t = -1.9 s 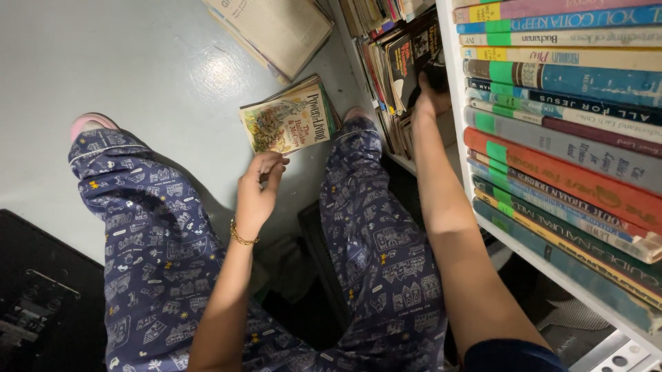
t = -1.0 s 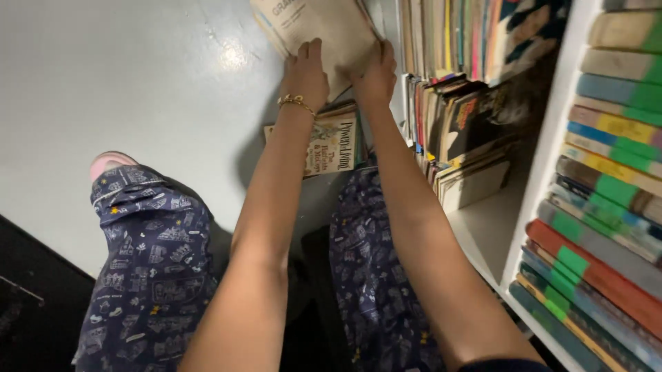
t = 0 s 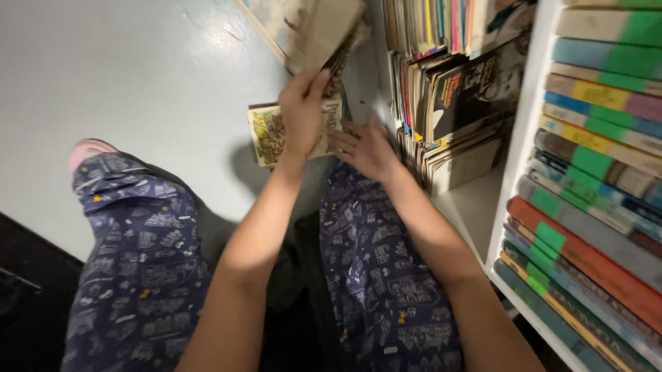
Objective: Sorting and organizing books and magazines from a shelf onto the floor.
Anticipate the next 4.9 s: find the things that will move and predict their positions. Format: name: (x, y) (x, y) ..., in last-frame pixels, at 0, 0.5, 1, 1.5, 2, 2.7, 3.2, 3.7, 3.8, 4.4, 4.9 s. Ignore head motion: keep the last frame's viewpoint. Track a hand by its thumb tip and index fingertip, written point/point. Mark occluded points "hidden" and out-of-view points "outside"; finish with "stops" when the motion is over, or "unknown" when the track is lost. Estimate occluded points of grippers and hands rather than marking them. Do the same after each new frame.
Minister magazine with beige back: (326, 36) (449, 132) (475, 97) (472, 91) (470, 84) (474, 81) (469, 88) stops
George Beverly Shea magazine: (271, 23) (271, 23) (271, 23) (271, 23) (271, 23) (271, 23) (271, 23) (290, 15) (291, 12) (322, 54) (349, 128)
left hand: (332, 84)/(329, 81) (308, 260)/(303, 238) (339, 278)/(344, 249) (330, 269)/(332, 237) (327, 270)/(327, 238) (327, 273)/(327, 240) (310, 258)/(310, 229) (336, 61)/(333, 12) (334, 71)/(334, 22) (321, 88)/(320, 69) (277, 230)/(268, 207)
right hand: (370, 119)/(346, 122) (429, 148)/(435, 136) (459, 120)/(469, 111) (461, 96)/(495, 93) (467, 96)/(505, 94) (469, 96)/(494, 101) (396, 110)/(409, 97) (349, 122)/(353, 109) (346, 120)/(352, 106) (348, 109)/(337, 107) (387, 131)/(389, 118)

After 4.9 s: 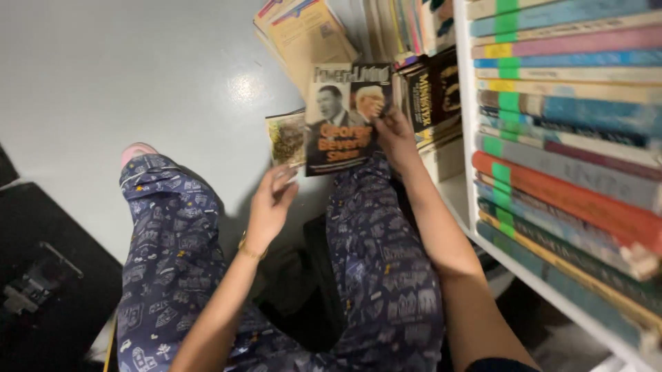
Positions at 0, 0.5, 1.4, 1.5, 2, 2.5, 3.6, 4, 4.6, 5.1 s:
George Beverly Shea magazine: (348, 119) (400, 134) (452, 96) (449, 95) (442, 92) (441, 92) (434, 84) stops
Power for Living magazine with group photo: (312, 43) (312, 43) (312, 43) (312, 43) (312, 43) (312, 43) (316, 53) (319, 68) (346, 86) (324, 131)
left hand: (295, 187)/(288, 171) (321, 211)/(321, 186) (309, 212)/(311, 186) (312, 213)/(314, 187) (316, 206)/(314, 175) (316, 205)/(313, 173) (332, 97)/(334, 62) (323, 104)/(335, 84) (320, 119)/(323, 116) (304, 200)/(296, 171)
right hand: (377, 121)/(378, 112) (425, 136)/(427, 132) (456, 115)/(463, 115) (454, 114)/(462, 112) (434, 113)/(460, 105) (432, 115)/(458, 113) (348, 145)/(352, 131) (346, 142)/(352, 126) (370, 111)/(347, 109) (361, 139)/(362, 129)

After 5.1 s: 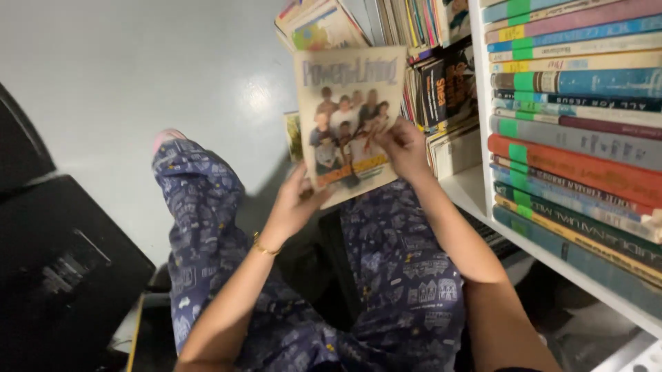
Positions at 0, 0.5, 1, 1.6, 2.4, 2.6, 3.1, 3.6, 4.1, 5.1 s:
Power for Living magazine with group photo: (350, 122) (410, 116) (452, 95) (458, 93) (455, 90) (454, 91) (446, 87) (443, 81) (422, 66) (422, 66)
magazine with colorful Mongolia map: (321, 33) (321, 33) (321, 33) (321, 33) (321, 33) (321, 33) (321, 33) (321, 33) (321, 33) (322, 64)
left hand: (327, 189)/(320, 163) (328, 188)/(325, 166) (346, 181)/(346, 151) (340, 184)/(338, 152) (339, 184)/(337, 152) (338, 185)/(337, 153) (336, 188)/(335, 155) (338, 187)/(337, 154) (335, 180)/(332, 144) (322, 107)/(329, 84)
right hand: (379, 136)/(380, 126) (418, 136)/(422, 135) (458, 113)/(460, 110) (459, 116)/(460, 115) (452, 117)/(461, 117) (451, 117)/(460, 115) (441, 95)/(459, 94) (412, 81)/(436, 54) (368, 105)/(370, 97) (342, 129)/(342, 123)

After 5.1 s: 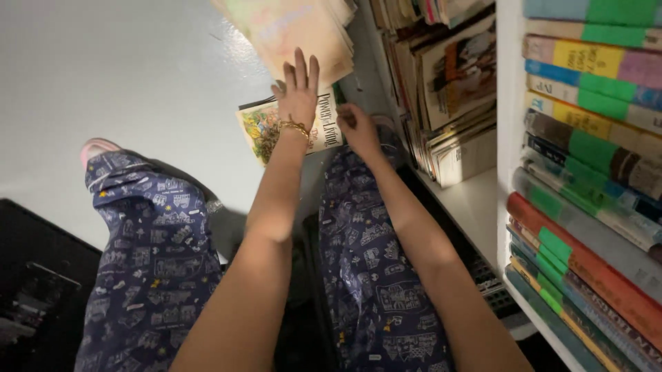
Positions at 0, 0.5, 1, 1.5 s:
magazine with colorful Mongolia map: (295, 33) (288, 32) (282, 57) (271, 125)
left hand: (308, 88)/(314, 54) (316, 85)/(316, 78) (317, 94)/(316, 81) (285, 156)/(273, 146)
right hand: (338, 120)/(337, 110) (334, 128)/(334, 113) (338, 109)/(333, 107) (304, 124)/(297, 112)

